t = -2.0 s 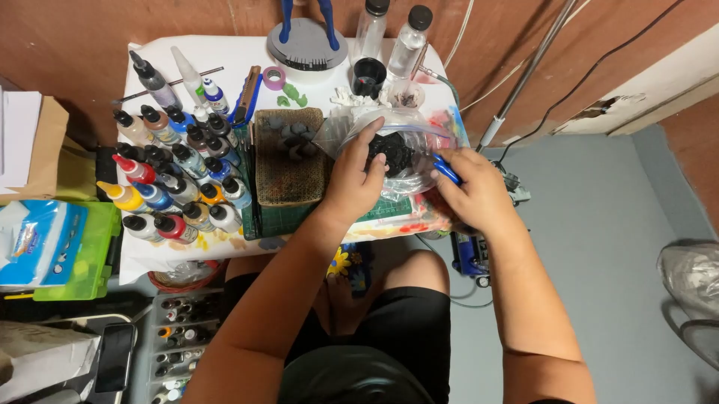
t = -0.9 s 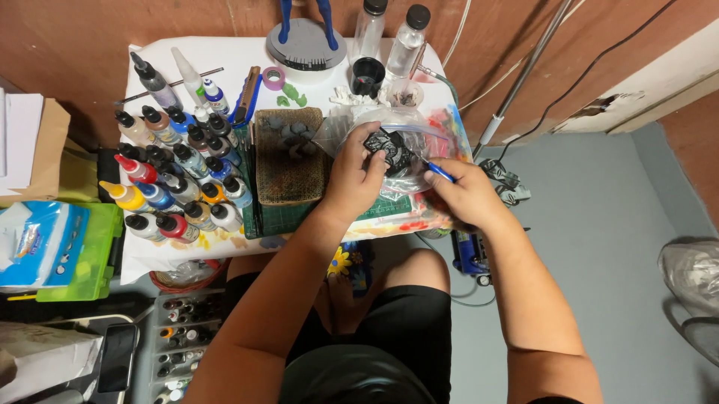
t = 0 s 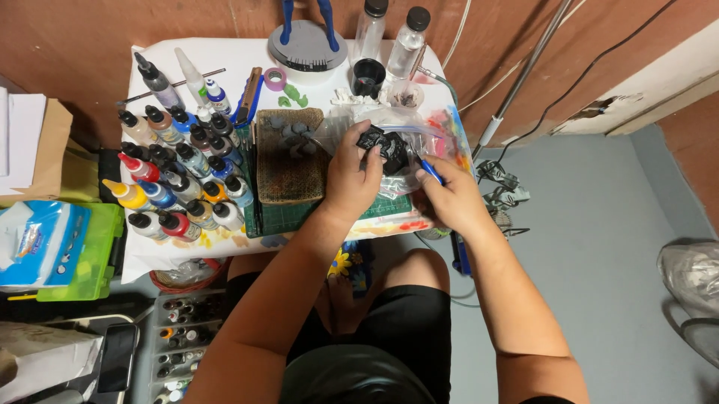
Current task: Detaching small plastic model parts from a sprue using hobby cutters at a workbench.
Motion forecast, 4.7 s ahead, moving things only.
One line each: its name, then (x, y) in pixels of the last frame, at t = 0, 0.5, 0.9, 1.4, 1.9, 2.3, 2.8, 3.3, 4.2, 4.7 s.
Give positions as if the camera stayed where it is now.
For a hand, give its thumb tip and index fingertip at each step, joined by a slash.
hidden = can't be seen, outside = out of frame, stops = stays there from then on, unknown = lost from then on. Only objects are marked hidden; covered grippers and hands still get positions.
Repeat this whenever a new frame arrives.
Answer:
black plastic model sprue: (383, 148) (384, 149) (383, 148) (384, 148) (382, 149) (383, 147) (401, 149) (393, 131) stops
blue-handled hobby cutters: (428, 167) (425, 166) (427, 167) (422, 177) (442, 165) (430, 163) (461, 154) (441, 163) (433, 173) (434, 175)
clear plastic zip bag: (393, 143) (393, 143) (393, 143) (393, 143) (393, 143) (393, 143) (398, 138) (409, 144) stops
left hand: (373, 149)/(365, 120) (373, 151)/(366, 122) (372, 149)/(366, 121) (371, 149)/(366, 121) (370, 150)/(362, 124) (368, 147)/(360, 118) (386, 155)/(383, 121) (405, 148)/(385, 104) (397, 145)/(377, 100) (396, 145)/(377, 103)
right hand: (419, 174)/(417, 160) (420, 172)/(431, 150) (419, 173)/(425, 160) (425, 172)/(413, 178) (432, 168)/(432, 168) (431, 169)/(441, 145) (435, 162)/(445, 147) (432, 162)/(432, 148) (425, 176)/(428, 159) (423, 177)/(426, 173)

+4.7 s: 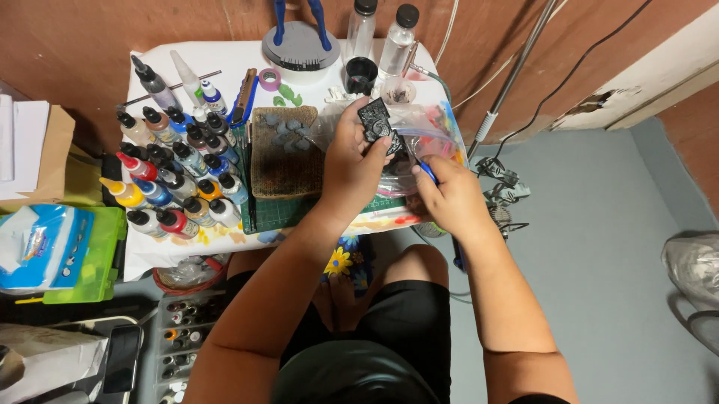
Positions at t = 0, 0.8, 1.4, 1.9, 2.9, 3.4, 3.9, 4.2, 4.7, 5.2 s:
black plastic model sprue: (380, 125) (383, 128) (383, 130) (387, 134) (386, 132) (381, 131) (388, 136) stops
blue-handled hobby cutters: (425, 168) (422, 165) (429, 161) (421, 166) (419, 164) (430, 149) (418, 153) (416, 148) (417, 146) (429, 145)
left hand: (385, 139)/(366, 99) (392, 143)/(379, 98) (386, 144)/(376, 103) (389, 148)/(380, 107) (389, 145)/(378, 106) (380, 144)/(371, 104) (383, 142)/(380, 111) (385, 145)/(385, 116) (384, 148)/(387, 122) (384, 149)/(382, 114)
right hand: (414, 171)/(418, 167) (415, 169)/(412, 154) (425, 165)/(418, 169) (412, 169)/(410, 156) (412, 168)/(416, 166) (417, 149)/(416, 147) (413, 150)/(429, 124) (404, 150)/(425, 121) (407, 150)/(421, 126) (419, 147)/(424, 129)

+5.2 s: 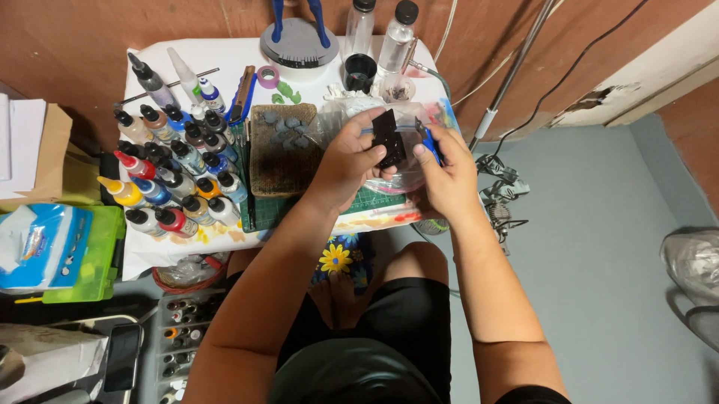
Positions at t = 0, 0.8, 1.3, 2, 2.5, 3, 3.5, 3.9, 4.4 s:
black plastic model sprue: (389, 138) (388, 140) (393, 144) (389, 140) (396, 140) (403, 141) stops
blue-handled hobby cutters: (429, 144) (423, 164) (415, 163) (415, 158) (436, 171) stops
left hand: (384, 147)/(382, 113) (382, 147)/(391, 101) (388, 152)/(396, 106) (384, 148)/(390, 105) (378, 148)/(388, 106) (386, 144)/(401, 117) (387, 145)/(400, 118) stops
right hand: (419, 145)/(424, 128) (410, 166)/(414, 144) (406, 167)/(405, 151) (414, 164)/(399, 162) (422, 175)/(423, 158) (417, 177)/(417, 160) (425, 172)/(421, 161) stops

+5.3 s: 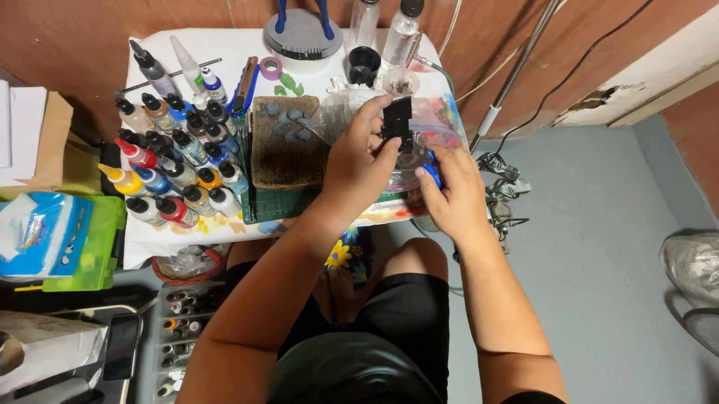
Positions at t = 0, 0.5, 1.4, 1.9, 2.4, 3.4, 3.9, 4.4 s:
right hand: (415, 169)/(427, 147) (413, 166)/(422, 145) (418, 169)/(420, 156) (418, 168)/(420, 155) (424, 169)/(407, 169) (415, 168)/(420, 150) (415, 167)/(423, 146) (418, 166)/(416, 157)

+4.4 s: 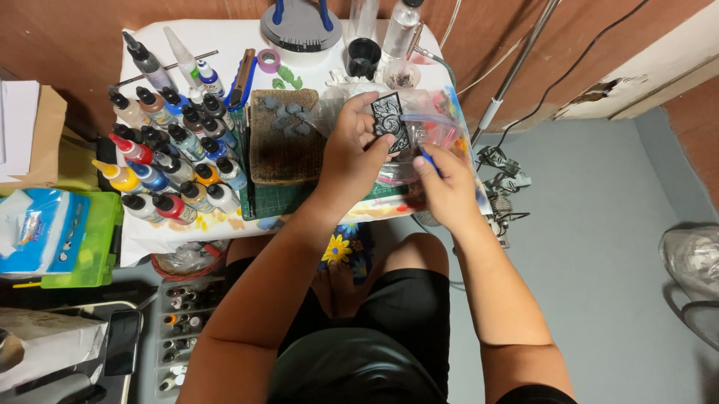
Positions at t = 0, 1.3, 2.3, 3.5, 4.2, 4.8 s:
black plastic model sprue: (389, 121) (401, 129) (400, 129) (405, 135) stops
blue-handled hobby cutters: (427, 158) (435, 160) (426, 166) (432, 166) (434, 171) (436, 164)
left hand: (388, 138)/(376, 98) (390, 140)/(393, 88) (391, 140)/(392, 91) (390, 144)/(396, 100) stops
right hand: (418, 161)/(417, 151) (428, 163)/(438, 136) (414, 168)/(422, 146) (421, 171)/(429, 143) (420, 175)/(428, 145) (423, 167)/(428, 141)

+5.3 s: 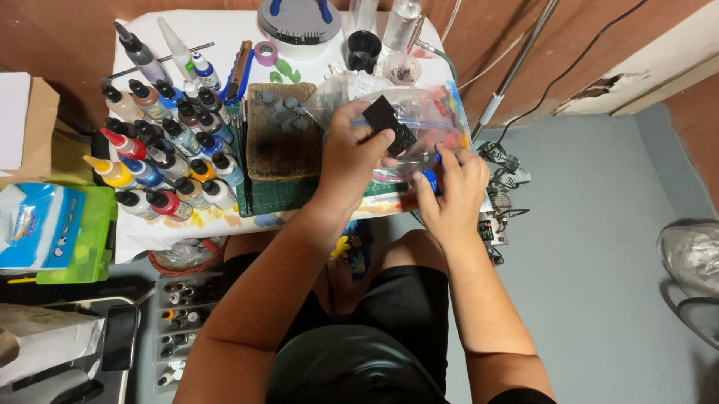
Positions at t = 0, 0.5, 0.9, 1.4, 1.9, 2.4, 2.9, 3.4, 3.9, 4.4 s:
blue-handled hobby cutters: (430, 173) (427, 163) (429, 161) (450, 161) (450, 137) (453, 136) (427, 165) (426, 156) stops
left hand: (386, 130)/(367, 106) (386, 129)/(367, 112) (390, 132)/(368, 109) (388, 138)/(362, 111) (396, 151)/(385, 135) (388, 145)/(366, 112) (383, 139)/(357, 109) stops
right hand: (416, 174)/(439, 148) (417, 163)/(441, 137) (422, 163)/(438, 141) (428, 157)/(440, 150) (414, 139)/(433, 133) (434, 139)/(443, 133) (415, 166)/(432, 141) (425, 158)/(436, 139) stops

